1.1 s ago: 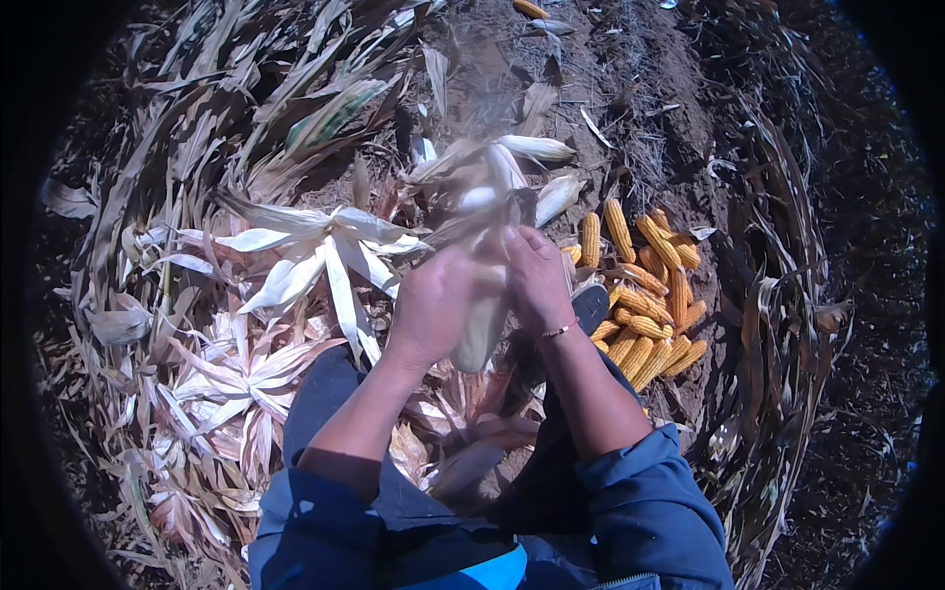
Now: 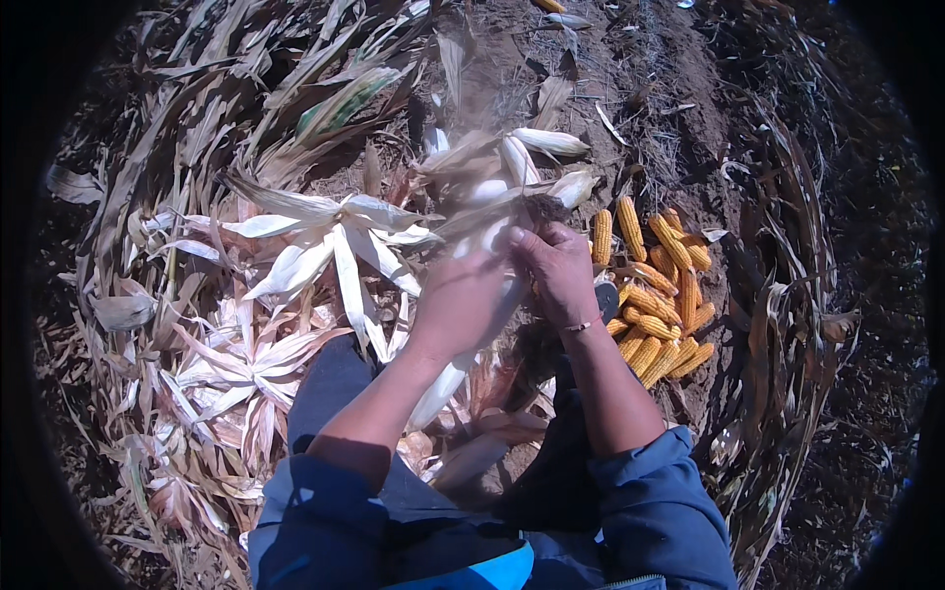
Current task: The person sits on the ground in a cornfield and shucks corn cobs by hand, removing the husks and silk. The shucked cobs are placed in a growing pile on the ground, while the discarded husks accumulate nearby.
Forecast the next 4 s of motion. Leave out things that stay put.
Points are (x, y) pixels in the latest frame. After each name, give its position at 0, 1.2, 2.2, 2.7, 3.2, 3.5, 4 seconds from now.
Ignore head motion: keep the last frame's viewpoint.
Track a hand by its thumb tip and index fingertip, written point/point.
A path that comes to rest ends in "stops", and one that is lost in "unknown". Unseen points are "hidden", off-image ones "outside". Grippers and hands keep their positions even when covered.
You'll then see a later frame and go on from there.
ear of yellow corn with husk: (499, 265) (568, 257) (498, 271) (356, 238) (404, 266) (417, 286) (513, 204)
left hand: (511, 259)/(497, 266) (386, 319)/(390, 317) (520, 298)/(475, 239) (273, 206)/(316, 198) (354, 206)/(370, 211) (342, 208)/(371, 220) (495, 286)/(454, 229)
right hand: (509, 233)/(511, 246) (646, 203)/(630, 204) (559, 200)/(530, 200) (591, 208)/(576, 216) (444, 317)/(453, 246) (439, 333)/(437, 268) (483, 267)/(477, 225)

